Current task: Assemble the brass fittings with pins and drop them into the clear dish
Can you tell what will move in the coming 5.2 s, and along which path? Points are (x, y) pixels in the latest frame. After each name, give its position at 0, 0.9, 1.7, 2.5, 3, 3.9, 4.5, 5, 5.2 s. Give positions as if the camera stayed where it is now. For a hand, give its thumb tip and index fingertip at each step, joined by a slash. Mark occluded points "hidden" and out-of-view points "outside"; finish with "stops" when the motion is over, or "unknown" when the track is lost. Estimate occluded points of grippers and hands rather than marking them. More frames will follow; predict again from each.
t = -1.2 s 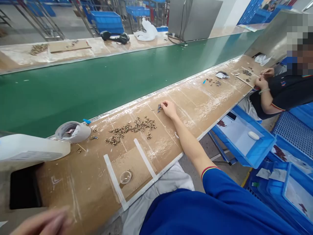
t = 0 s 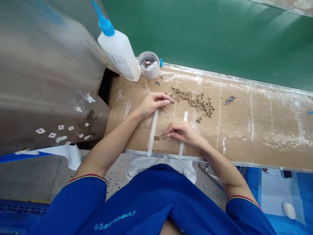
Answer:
thin wooden toothpick: (165, 135) (163, 135) (180, 111) (179, 112) (179, 117) (165, 138) stops
small blue-grey pin: (171, 101) (173, 107) (177, 113) (177, 113) (177, 114) (176, 111) stops
small brass fitting: hidden hidden hidden hidden hidden (188, 106) (187, 108) (180, 108) (179, 109)
left hand: (172, 104)/(172, 102) (173, 112)/(175, 110) (175, 116)/(178, 116) (175, 117)/(178, 116) (175, 116)/(177, 116) (174, 113)/(177, 113) (173, 113)/(177, 112) stops
right hand: (165, 136)/(164, 136) (162, 137)/(163, 140) (184, 107)/(183, 110) (180, 110)/(180, 113) (181, 114)/(182, 116) (190, 106)/(189, 105) (188, 108)/(185, 110) (179, 107)/(181, 109) (177, 107)/(179, 109)

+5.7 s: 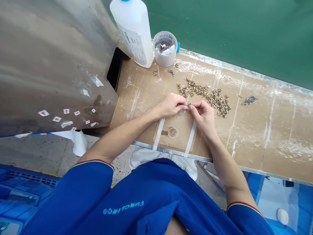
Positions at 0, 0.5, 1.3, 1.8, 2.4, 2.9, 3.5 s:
small blue-grey pin: (188, 106) (187, 109) (188, 107) (187, 111) (188, 107) (187, 109) (224, 97)
small brass fitting: (190, 104) (188, 108) (190, 106) (189, 109) (190, 106) (189, 108) (224, 95)
left hand: (187, 108)/(184, 111) (186, 110)/(182, 113) (188, 109)/(186, 111) (186, 111)/(182, 115) (187, 108)/(183, 111) (186, 109)/(179, 113) (169, 90)/(166, 95)
right hand: (187, 105)/(189, 108) (186, 108)/(189, 112) (188, 107)/(190, 109) (186, 110)/(188, 114) (188, 105)/(189, 108) (186, 109)/(189, 112) (224, 97)/(224, 100)

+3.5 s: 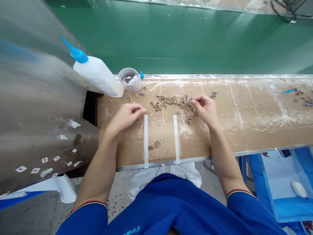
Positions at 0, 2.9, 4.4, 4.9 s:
small blue-grey pin: hidden outside (164, 117) (164, 117)
left hand: (144, 110)/(143, 115) (22, 231)/outside (164, 120)/(166, 119) (164, 120)/(165, 119)
right hand: (190, 101)/(192, 103) (219, 99)/(219, 99) (154, 145)/(154, 148) (157, 144)/(158, 148)

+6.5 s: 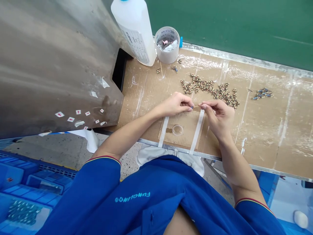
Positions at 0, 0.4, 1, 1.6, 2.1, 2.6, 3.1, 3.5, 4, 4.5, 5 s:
thin wooden toothpick: (197, 106) (197, 107) (178, 131) stops
small brass fitting: (208, 102) (208, 102) (208, 102) (206, 103) (202, 103) (201, 103) (197, 104) (196, 105) stops
left hand: (191, 111)/(193, 111) (191, 111)/(193, 111) (189, 109)/(192, 110) (190, 110)/(192, 110) (192, 108)/(194, 109) (193, 108)/(192, 109) (193, 107)/(190, 110) (194, 108)/(189, 110) (190, 110)/(185, 113) (194, 109)/(190, 110) (193, 108)/(188, 111)
right hand: (201, 104)/(200, 106) (200, 105)/(199, 108) (179, 131)/(178, 132) (208, 103)/(204, 104) (202, 103)/(203, 103) (199, 103)/(199, 103) (196, 104)/(197, 105) (193, 107)/(195, 108) (191, 110)/(194, 112) (193, 106)/(196, 109) (193, 107)/(197, 110)

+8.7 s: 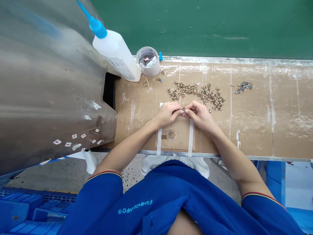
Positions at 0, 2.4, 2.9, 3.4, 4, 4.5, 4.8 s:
small blue-grey pin: (183, 111) (251, 91) hidden hidden hidden hidden hidden
small brass fitting: (184, 110) (251, 89) hidden hidden hidden hidden hidden
small blue-grey pin: hidden hidden hidden (144, 146) (178, 104) (178, 105) (180, 106)
right hand: (181, 110)/(185, 112) (254, 83)/(251, 87) (248, 85)/(247, 88) (241, 82)/(237, 86) (187, 104)/(187, 107) (173, 135)/(174, 133) (172, 137)/(171, 140)

